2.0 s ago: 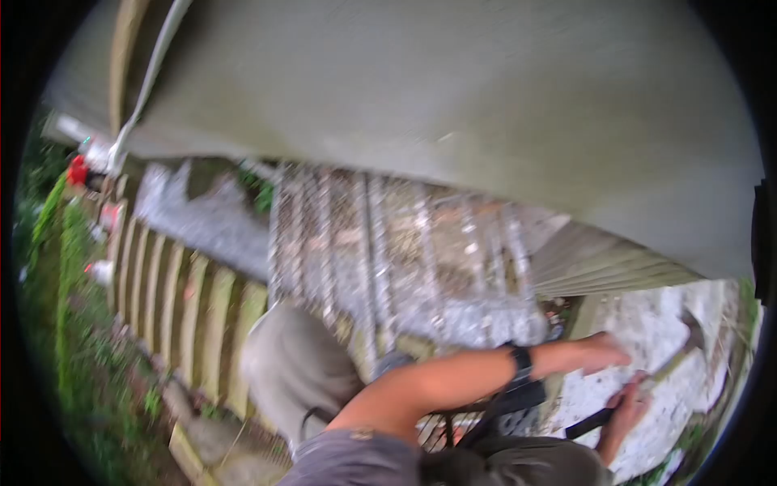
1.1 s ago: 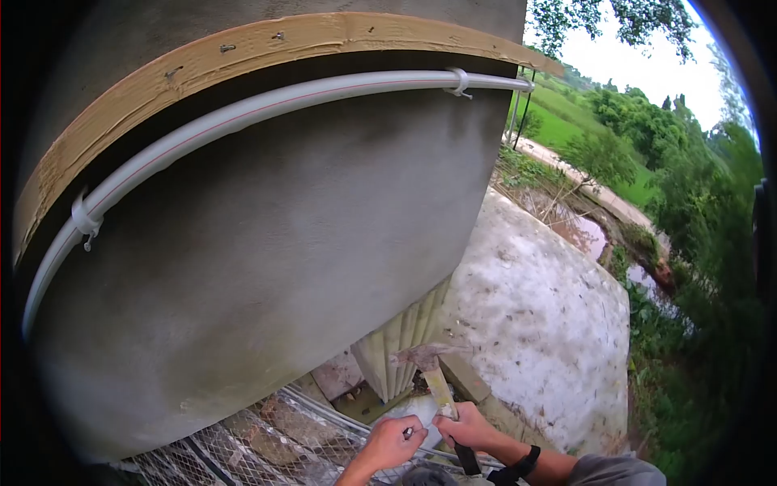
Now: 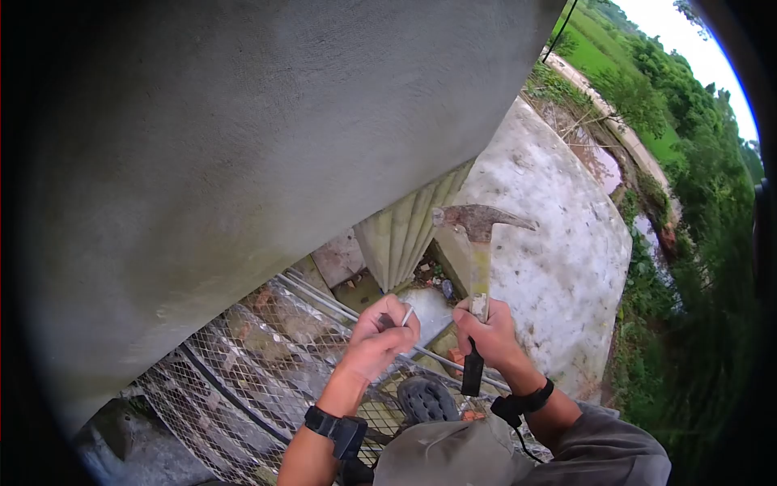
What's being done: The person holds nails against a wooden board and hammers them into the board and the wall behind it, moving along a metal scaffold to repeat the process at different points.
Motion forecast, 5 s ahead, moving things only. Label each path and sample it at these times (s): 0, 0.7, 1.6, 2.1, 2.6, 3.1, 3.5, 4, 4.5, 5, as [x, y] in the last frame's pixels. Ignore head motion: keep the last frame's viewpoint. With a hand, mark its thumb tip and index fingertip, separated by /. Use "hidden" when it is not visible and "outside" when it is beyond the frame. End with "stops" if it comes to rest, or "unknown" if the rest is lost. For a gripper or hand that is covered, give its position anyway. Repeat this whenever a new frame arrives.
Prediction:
claw hammer: [480, 286] [483, 287] [613, 212] [635, 226] [637, 251] [627, 232] [623, 229] [635, 237] [626, 241] [605, 247]
handful of nails: [391, 320] hidden [603, 120] [589, 236] hidden hidden hidden [579, 236] [543, 243] [556, 228]
steel nail: hidden hidden hidden hidden hidden hidden hidden [607, 192] [597, 260] [589, 271]
left hand: [408, 332]/[397, 329] [460, 321]/[461, 315] [634, 167]/[622, 154] [610, 265]/[602, 260] [608, 280]/[614, 274] [584, 278]/[593, 270] [578, 253]/[568, 248] [598, 210]/[594, 220] [558, 212]/[561, 232] [586, 275]/[597, 264]
right hand: [458, 312]/[456, 319] [468, 312]/[467, 321] [594, 226]/[582, 232] [622, 257]/[607, 261] [627, 281]/[613, 282] [605, 258]/[596, 282] [601, 245]/[592, 271] [613, 252]/[606, 276] [607, 259]/[597, 277] [595, 268]/[583, 270]

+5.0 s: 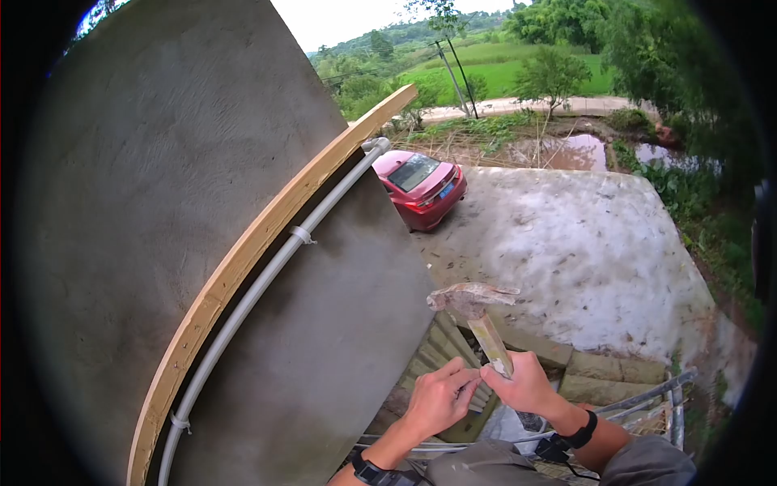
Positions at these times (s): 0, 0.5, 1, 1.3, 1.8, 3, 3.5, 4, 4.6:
claw hammer: [494, 347] [519, 327] [529, 341] [521, 353] [518, 284] [424, 204] [468, 195] [404, 202] [441, 189]
steel nail: [477, 377] [434, 351] [416, 312] hidden hidden [361, 140] [354, 143] stops
left hand: [476, 381]/[480, 370] [433, 347]/[436, 358] [421, 315]/[422, 325] [353, 167]/[346, 168] [357, 141]/[360, 137] [357, 142]/[358, 137] [346, 139]/[337, 131] [314, 179]/[301, 178] [312, 180]/[302, 180]
right hand: [484, 371]/[489, 369] [505, 355]/[510, 366] [516, 363]/[521, 372] [513, 371]/[517, 376] [512, 313]/[507, 313] [414, 238]/[420, 230] [436, 233]/[438, 233] [403, 240]/[410, 237] [431, 237]/[433, 237]

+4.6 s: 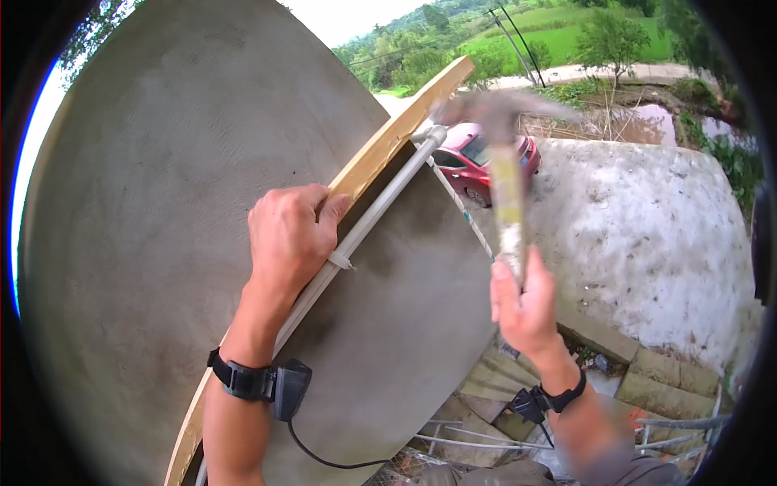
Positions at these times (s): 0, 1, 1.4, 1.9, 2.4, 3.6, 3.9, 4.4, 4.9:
claw hammer: [509, 200] [484, 194] [455, 217] [456, 212] [476, 203] [512, 375] [507, 380] [529, 374] [580, 361]
left hand: [338, 199]/[327, 197] [333, 194]/[322, 197] [336, 204]/[325, 205] [336, 207]/[325, 209] [338, 206]/[326, 208] [466, 398]/[513, 397] [476, 398]/[518, 401] [523, 428]/[528, 426] [409, 308]/[418, 303]
right hand: [494, 267]/[497, 263] [475, 257]/[481, 254] [446, 265]/[456, 265] [462, 258]/[476, 258] [480, 244]/[487, 241] [504, 426]/[505, 411] [503, 430]/[502, 412] [526, 427]/[534, 418] [551, 413]/[566, 410]

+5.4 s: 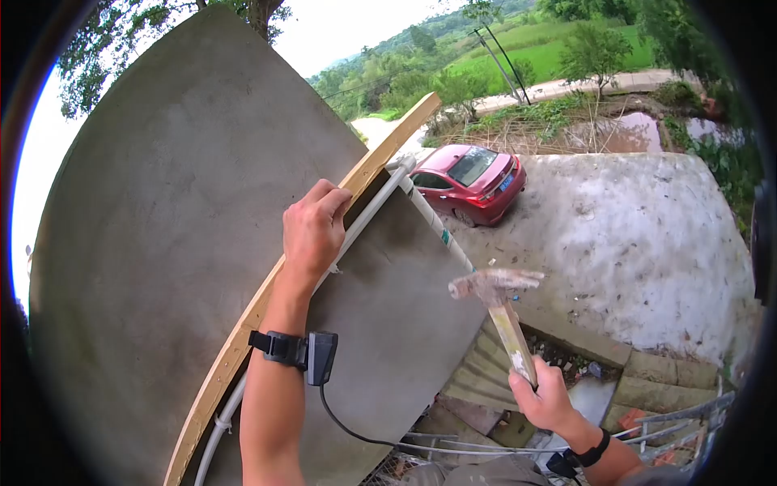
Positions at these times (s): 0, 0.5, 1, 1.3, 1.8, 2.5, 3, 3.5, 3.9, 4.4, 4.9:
claw hammer: [514, 340] [477, 260] [445, 264] [434, 253] [420, 253] [504, 302] [508, 306] [519, 318] [523, 306] [553, 311] [526, 329]
steel nail: hidden hidden [352, 197] [342, 206] [325, 221] stops
left hand: [345, 200]/[347, 198] [346, 201]/[348, 199] [341, 203]/[346, 198] [343, 200]/[342, 189] [305, 252]/[295, 245] stops
right hand: [510, 380]/[518, 379] [435, 306]/[446, 299] [418, 295]/[427, 288] [415, 293]/[422, 290] [411, 292]/[417, 291] [447, 312]/[444, 302] [468, 305]/[460, 296] [487, 320]/[471, 298] [486, 317]/[474, 293] [519, 304]/[494, 286] [494, 327]/[486, 298]

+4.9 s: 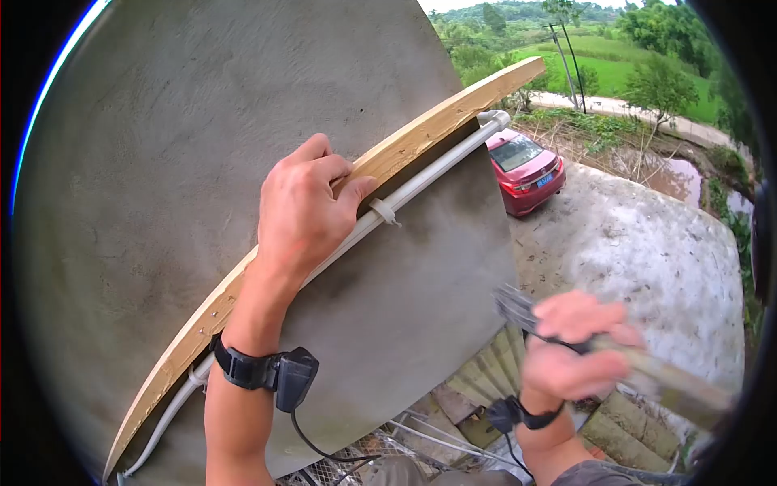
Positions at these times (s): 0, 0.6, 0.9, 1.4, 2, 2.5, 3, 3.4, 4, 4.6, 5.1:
claw hammer: [643, 368] [476, 221] [653, 334] [622, 330] [521, 392] [491, 437] [508, 436] [523, 424] [532, 426] stops
handful of nails: hidden hidden hidden hidden hidden hidden hidden [494, 458] [504, 464] [506, 469] hidden
left hand: [362, 181]/[349, 168] [367, 179]/[354, 163] [370, 179]/[354, 171] [373, 176]/[354, 172] [473, 405]/[497, 414] [497, 436]/[512, 450] [503, 449]/[510, 450] [510, 456]/[512, 463] [517, 466]/[518, 470] [514, 473]/[511, 474] [515, 477]/[515, 471]
right hand: [610, 357]/[605, 317] [484, 261]/[480, 267] [612, 294]/[584, 293] [579, 300]/[557, 285] [497, 425]/[505, 429] [490, 461]/[497, 458] [500, 461]/[507, 454] [515, 453]/[516, 448] [525, 458]/[529, 455] [527, 462]/[532, 457] [523, 457]/[534, 454]

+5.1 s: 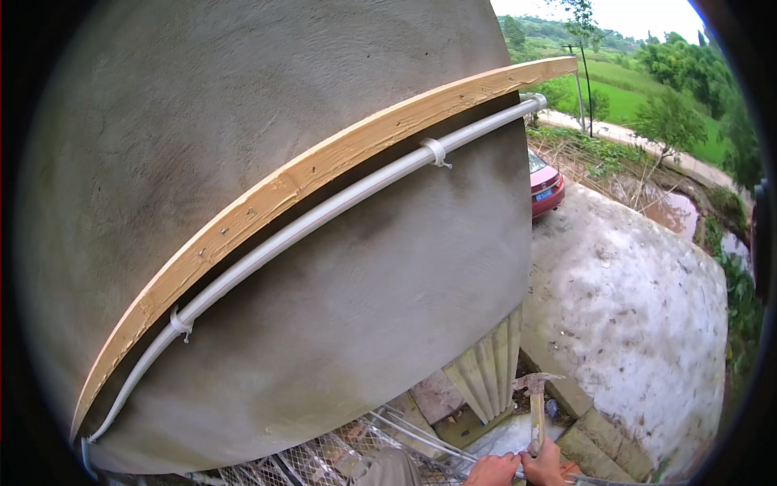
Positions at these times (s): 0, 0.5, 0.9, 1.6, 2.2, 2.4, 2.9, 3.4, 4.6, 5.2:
claw hammer: [538, 420] [539, 412] [527, 410] [524, 398] [554, 237] [547, 111] [524, 101] [563, 162] [625, 106] [616, 26]
handful of nails: hidden hidden hidden hidden [395, 437] [378, 450] hidden hidden hidden hidden
left hand: [514, 472]/[513, 466] [506, 451]/[504, 460] [516, 451]/[515, 460] [509, 441]/[512, 452] [399, 422]/[404, 421] [385, 435]/[389, 435] [416, 433]/[419, 430] [393, 438]/[394, 437] [385, 453]/[386, 450] [386, 456]/[385, 456]
right hand: [521, 451]/[532, 449] [527, 448]/[532, 444] [524, 446]/[528, 442] [517, 438]/[520, 424] [546, 291]/[551, 283] [550, 161]/[556, 159] [552, 145]/[575, 147] [547, 175]/[550, 189] [620, 118]/[621, 127] [614, 33]/[629, 51]

